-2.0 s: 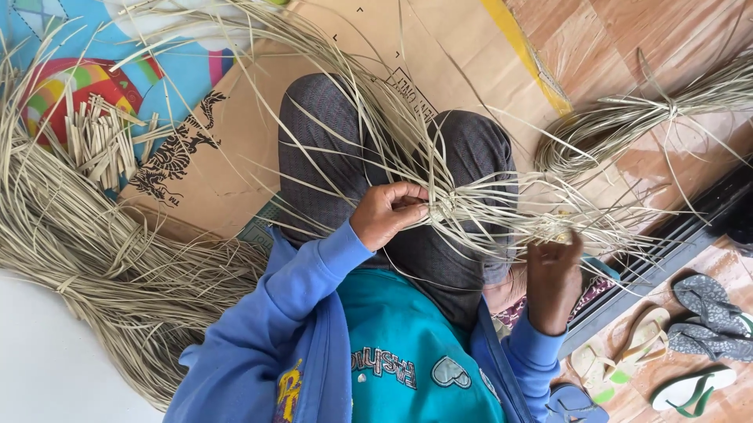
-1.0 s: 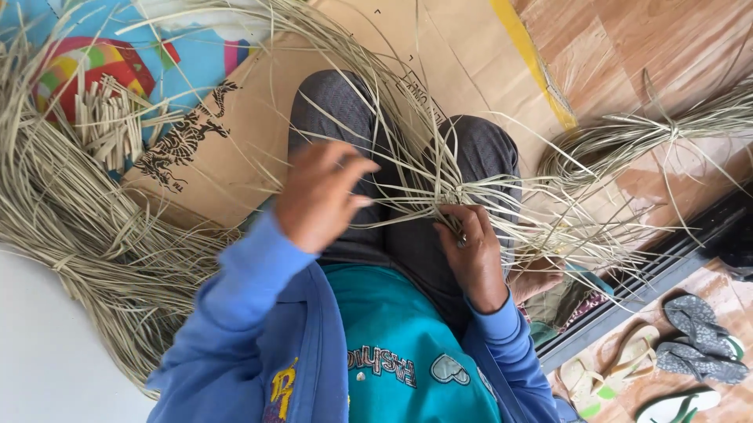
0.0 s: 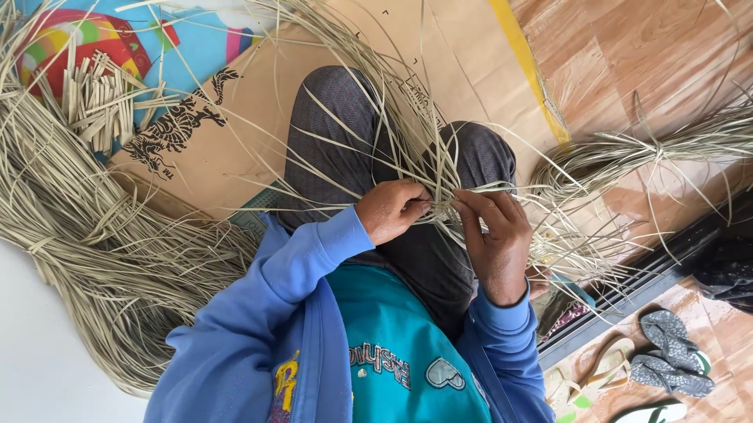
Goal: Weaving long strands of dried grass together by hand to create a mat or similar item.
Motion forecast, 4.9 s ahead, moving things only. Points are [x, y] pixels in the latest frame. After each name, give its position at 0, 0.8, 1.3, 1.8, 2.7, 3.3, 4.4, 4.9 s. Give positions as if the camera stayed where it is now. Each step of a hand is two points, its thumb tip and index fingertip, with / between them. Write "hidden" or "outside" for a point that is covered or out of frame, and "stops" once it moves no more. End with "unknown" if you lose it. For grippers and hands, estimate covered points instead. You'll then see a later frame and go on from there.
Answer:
partly woven dried grass piece with long loose strands: [442, 204] [449, 211] [450, 214] [447, 218] [447, 218] [447, 212] [448, 216] [451, 217]
left hand: [427, 205]/[424, 207] [429, 211]/[427, 213] [431, 217]/[430, 213] [427, 220]/[428, 218] stops
right hand: [455, 199]/[457, 192] [430, 265]/[443, 244] [469, 210]/[470, 206] [460, 211]/[459, 208] [461, 221]/[458, 218] [451, 223]/[450, 220] [461, 230]/[455, 225] [476, 219]/[472, 218]

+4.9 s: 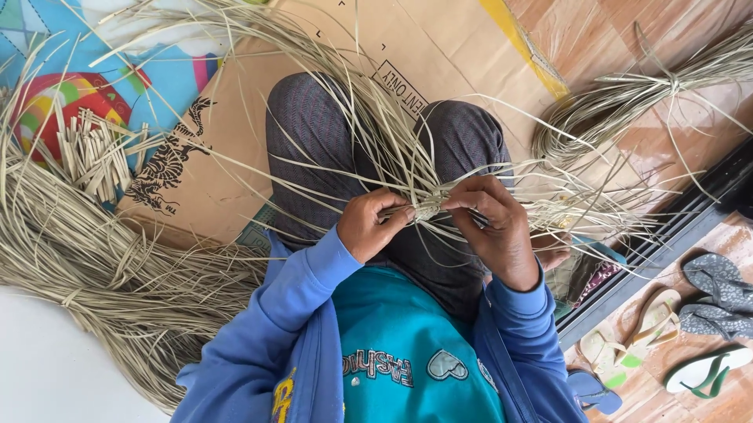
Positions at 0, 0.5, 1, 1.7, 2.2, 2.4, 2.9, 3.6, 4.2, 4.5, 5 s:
right hand: [450, 204]/[443, 205] [450, 205]/[442, 204] [452, 206]/[444, 204] [433, 214]/[429, 211] [413, 201]/[420, 199] [415, 202]/[420, 199] [418, 201]/[423, 202] [429, 199]/[426, 201] [444, 224]/[444, 220] [432, 215]/[435, 212] [427, 204]/[439, 213]

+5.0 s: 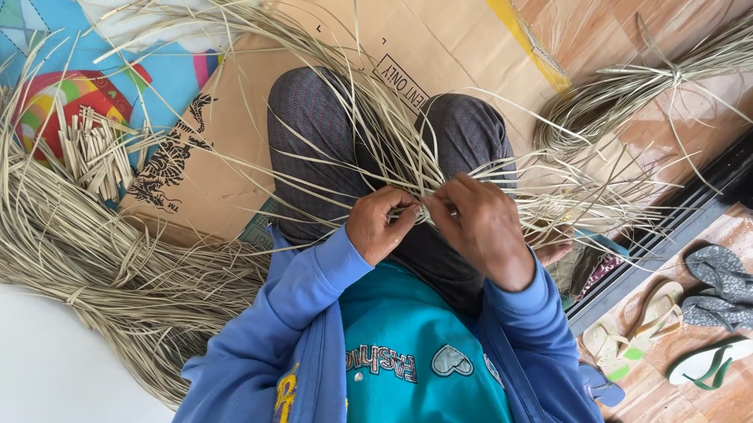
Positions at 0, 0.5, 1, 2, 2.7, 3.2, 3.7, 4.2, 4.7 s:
left hand: [415, 205]/[416, 211] [415, 206]/[418, 211] [413, 205]/[416, 205] [420, 208]/[425, 207] [421, 213]/[419, 215] [420, 213]/[420, 217] [420, 205]/[420, 201] [426, 219]/[422, 211] [423, 210]/[424, 205]
right hand: [428, 200]/[440, 208] [421, 173]/[432, 172] [431, 193]/[438, 192] [437, 204]/[437, 201] [431, 228]/[435, 221] [428, 206]/[430, 203] [503, 252]/[503, 246] [579, 280]/[580, 266] [433, 198]/[432, 192]

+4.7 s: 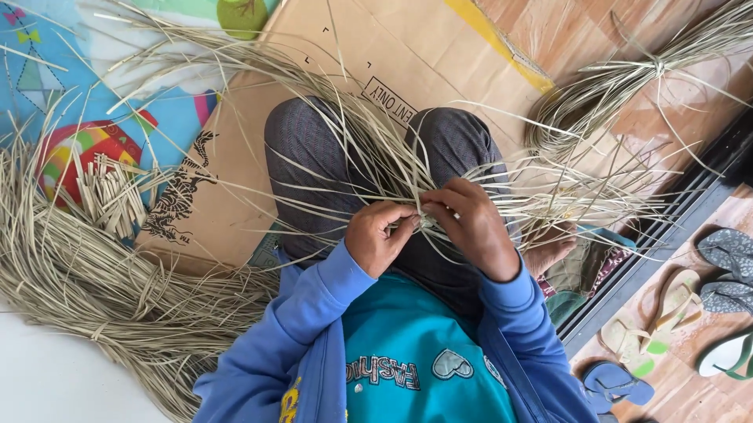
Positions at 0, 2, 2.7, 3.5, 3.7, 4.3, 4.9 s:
left hand: [417, 216]/[418, 211] [420, 211]/[415, 225] [422, 208]/[421, 223] [418, 209]/[420, 220] [414, 210]/[416, 220] [402, 221]/[407, 222] [404, 221]/[406, 222]
right hand: [425, 204]/[423, 198] [470, 307]/[436, 300] [480, 300]/[485, 245] outside/[750, 288] [658, 244]/[685, 243] [412, 245]/[429, 233] [426, 233]/[430, 238]

